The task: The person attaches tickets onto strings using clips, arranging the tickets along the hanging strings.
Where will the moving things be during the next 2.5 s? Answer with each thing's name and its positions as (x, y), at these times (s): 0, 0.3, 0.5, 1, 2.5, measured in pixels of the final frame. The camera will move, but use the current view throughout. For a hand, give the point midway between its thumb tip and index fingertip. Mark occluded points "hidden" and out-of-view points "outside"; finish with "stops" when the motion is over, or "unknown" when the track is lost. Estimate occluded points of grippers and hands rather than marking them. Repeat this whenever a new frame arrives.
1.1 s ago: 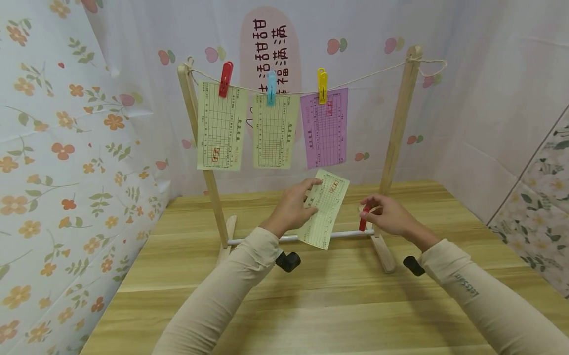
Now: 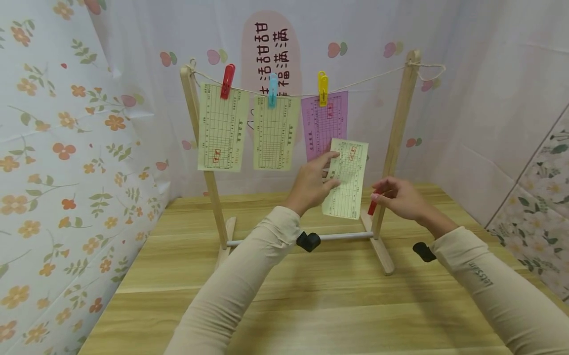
pale green paper ticket: (346, 178) (350, 169) (353, 165) (359, 154) (373, 128)
red plastic clip: (373, 203) (377, 197) (380, 192) (387, 172) (393, 63)
left hand: (343, 168) (345, 161) (348, 157) (354, 148) (366, 123)
right hand: (376, 194) (380, 191) (383, 185) (392, 163) (402, 42)

